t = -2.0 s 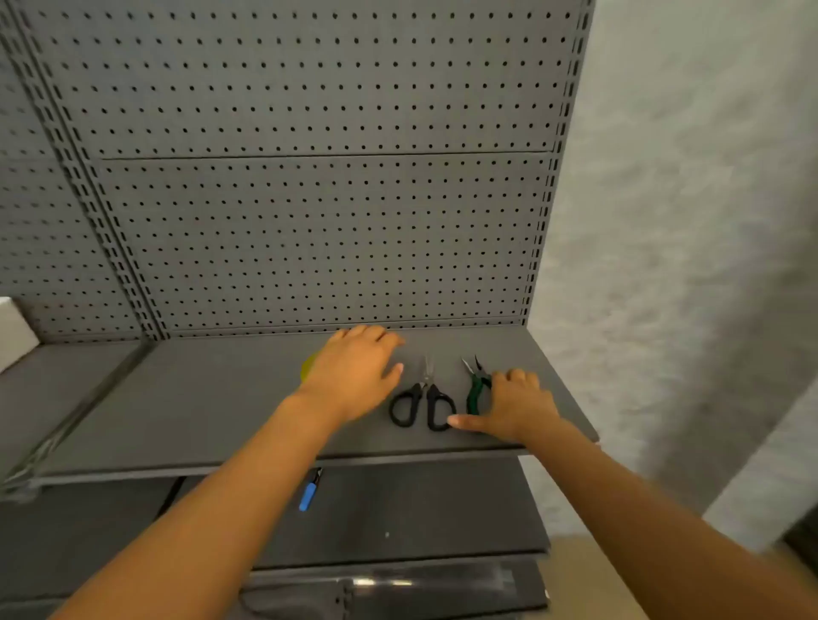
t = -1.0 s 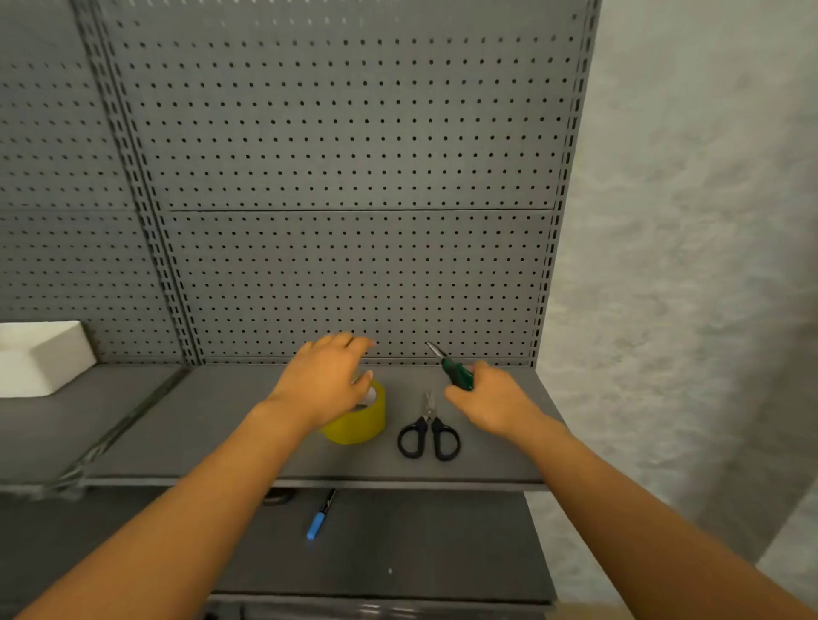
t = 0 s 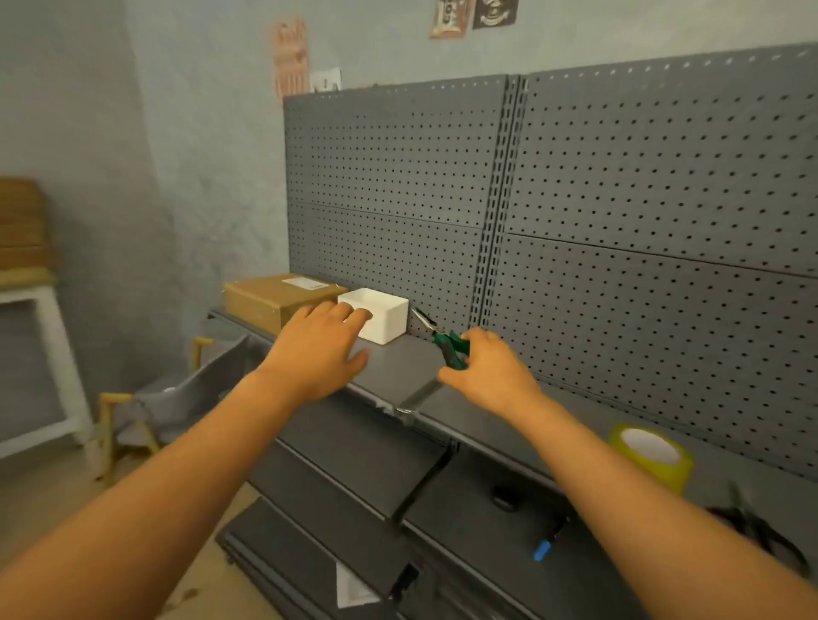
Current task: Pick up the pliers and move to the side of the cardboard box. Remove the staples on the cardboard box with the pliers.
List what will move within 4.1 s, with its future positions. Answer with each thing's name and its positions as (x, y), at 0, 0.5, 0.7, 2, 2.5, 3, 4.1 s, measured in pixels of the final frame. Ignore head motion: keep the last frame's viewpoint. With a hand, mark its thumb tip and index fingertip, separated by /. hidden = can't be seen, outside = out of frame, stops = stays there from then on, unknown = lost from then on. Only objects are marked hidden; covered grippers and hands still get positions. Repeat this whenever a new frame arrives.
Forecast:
green-handled needle-nose pliers: (447, 343) (314, 299) (298, 289) (325, 273) (331, 283) (324, 287) (330, 261)
cardboard box with shipping label: (279, 300) (279, 300) (279, 300) (279, 300) (279, 300) (280, 301) (284, 266)
left hand: (370, 349)/(369, 313) (248, 308)/(253, 288) (242, 297)/(247, 280) (273, 260)/(281, 250) (279, 270)/(279, 272) (284, 278)/(286, 292) (283, 253)/(288, 249)
right hand: (437, 366)/(460, 335) (305, 310)/(328, 304) (290, 298)/(310, 292) (312, 273)/(329, 279) (318, 281)/(337, 290) (310, 288)/(329, 294) (315, 270)/(330, 266)

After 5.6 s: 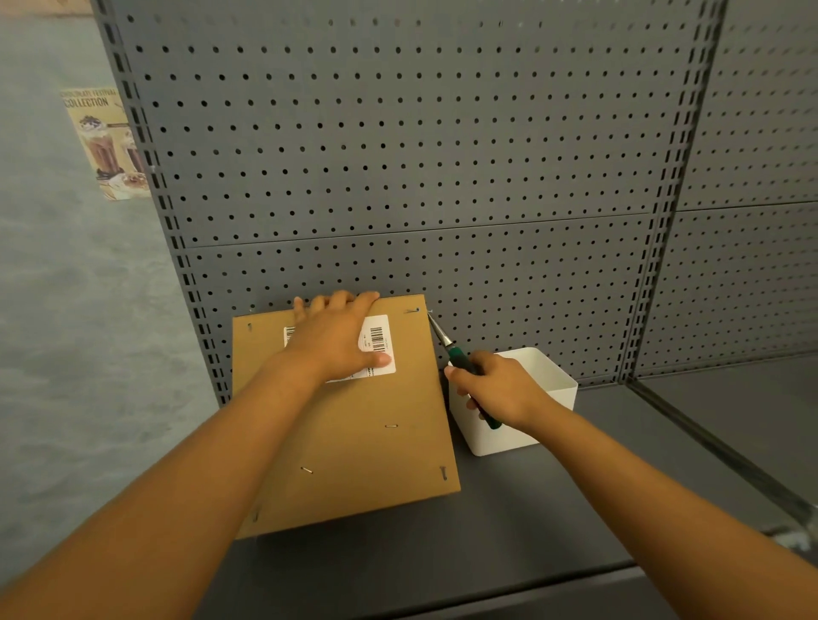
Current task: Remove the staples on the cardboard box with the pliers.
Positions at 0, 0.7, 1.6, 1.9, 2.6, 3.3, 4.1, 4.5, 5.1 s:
right hand: (446, 364)/(459, 378) (445, 357)/(446, 369) (444, 359)/(443, 377) stops

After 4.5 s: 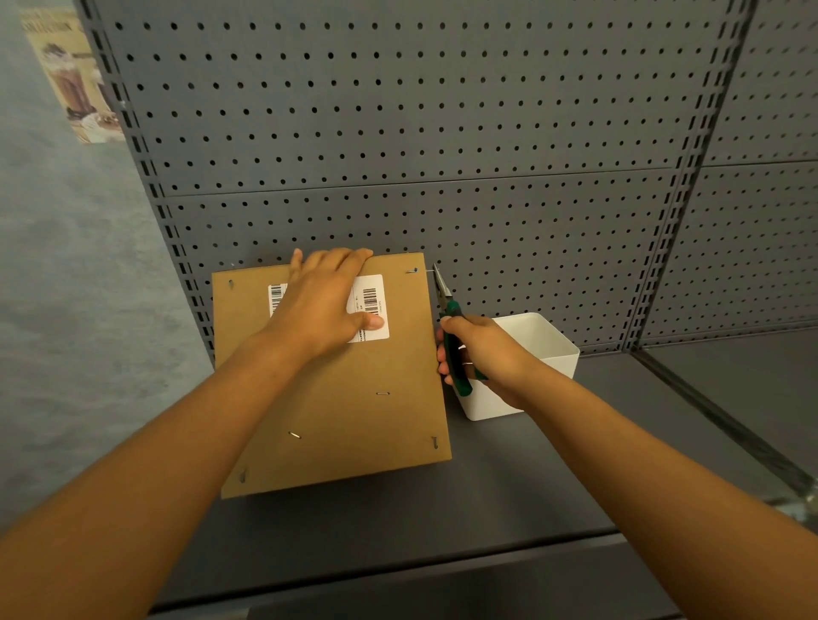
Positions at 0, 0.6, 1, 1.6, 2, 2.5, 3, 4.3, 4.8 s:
green-handled needle-nose pliers: (452, 317) (453, 317) (453, 317) (453, 317) (455, 319) (458, 332) (492, 305) (464, 392) (462, 341)
cardboard box with shipping label: (332, 371) (331, 371) (332, 371) (332, 370) (331, 370) (328, 371) (335, 367) (335, 372) (309, 363)
thin metal nail-like staple: (423, 271) (425, 271) (426, 270) (427, 271) (429, 271) (438, 286) (461, 268) hidden hidden
left hand: (382, 316)/(368, 244) (382, 316)/(369, 244) (383, 315)/(369, 242) (383, 313)/(369, 241) (383, 314)/(368, 240) (380, 314)/(364, 240) (387, 311)/(374, 236) (377, 300)/(353, 247) (332, 270)/(295, 231)
right hand: (442, 321)/(434, 339) (442, 320)/(433, 339) (442, 320)/(434, 339) (444, 319)/(435, 338) (443, 320)/(435, 340) (449, 333)/(436, 355) (481, 308)/(481, 319) (443, 382)/(446, 402) (446, 342)/(447, 358)

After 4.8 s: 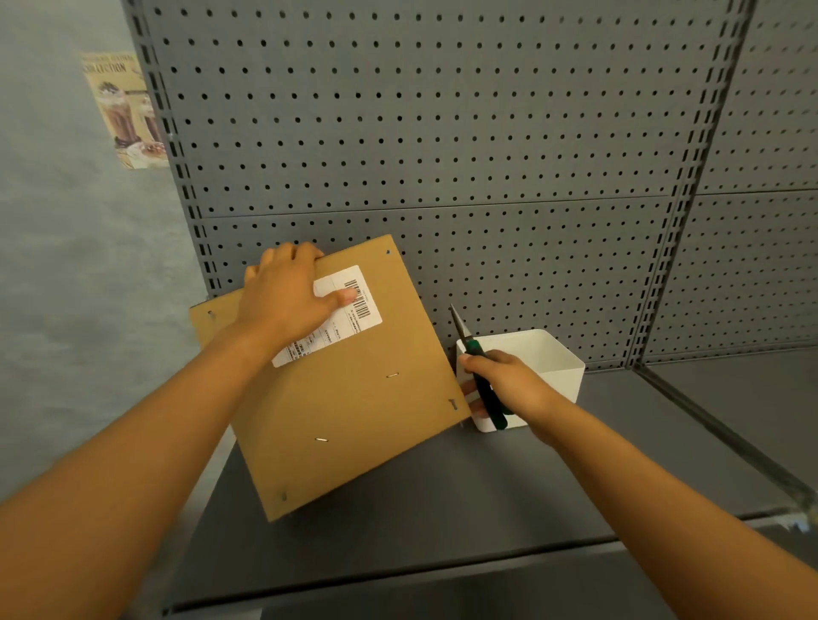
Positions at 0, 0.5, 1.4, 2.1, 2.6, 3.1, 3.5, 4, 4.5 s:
green-handled needle-nose pliers: (476, 354) (478, 287) (467, 311) (450, 312) (448, 313) (468, 304) (472, 302) (474, 295) (474, 291)
cardboard box with shipping label: (332, 373) (331, 373) (351, 377) stops
left hand: (356, 287)/(322, 251) (305, 282)/(259, 271) (298, 327)/(250, 332) (329, 335)/(280, 269) (371, 352)/(356, 264) stops
right hand: (461, 355)/(460, 370) (463, 287)/(461, 300) (438, 331)/(456, 322) (422, 338)/(451, 313) (431, 318)/(451, 320) (457, 311)/(474, 298) (462, 308)/(475, 284) (466, 300)/(468, 274) (474, 303)/(477, 278)

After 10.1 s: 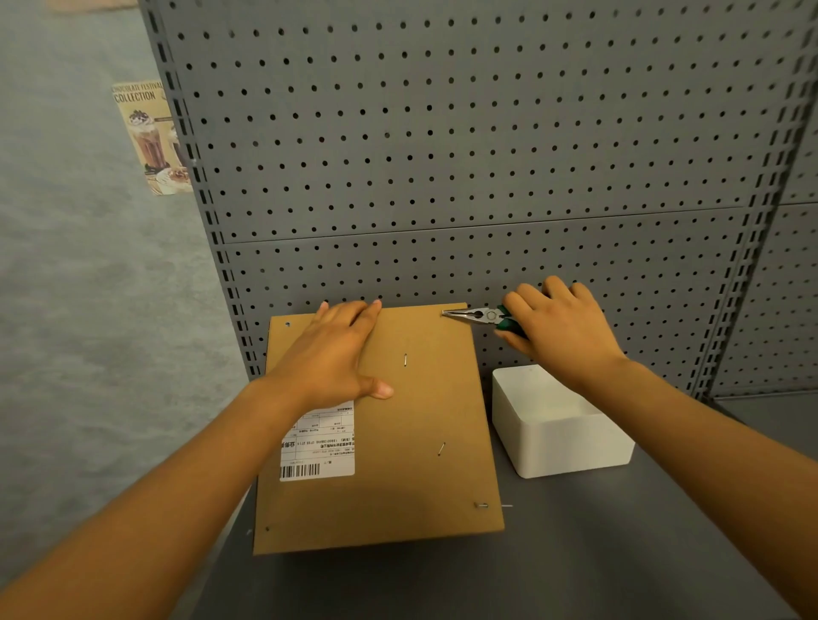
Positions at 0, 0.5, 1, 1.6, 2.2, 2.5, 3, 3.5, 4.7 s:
green-handled needle-nose pliers: (505, 320) (502, 320) (492, 322) (491, 312) (581, 380) (590, 396) (517, 412) (481, 405) (537, 344)
cardboard box with shipping label: (374, 424) (374, 424) (373, 424) (374, 424) (371, 428) (369, 428) (369, 429) (355, 433) (356, 399)
thin metal nail-like staple: (446, 313) (444, 313) (435, 310) (434, 291) (541, 367) hidden hidden hidden hidden
left hand: (399, 385)/(382, 286) (399, 385)/(382, 286) (399, 386)/(381, 287) (399, 385)/(380, 287) (398, 389)/(381, 290) (398, 388)/(380, 290) (397, 389)/(375, 290) (374, 351)/(357, 300) (322, 336)/(286, 303)
right hand: (507, 329)/(523, 310) (506, 331)/(524, 314) (497, 334)/(514, 315) (481, 323)/(505, 313) (565, 380)/(593, 385) (569, 396)/(605, 406) (477, 433)/(513, 427) (458, 430)/(483, 415) (506, 358)/(533, 370)

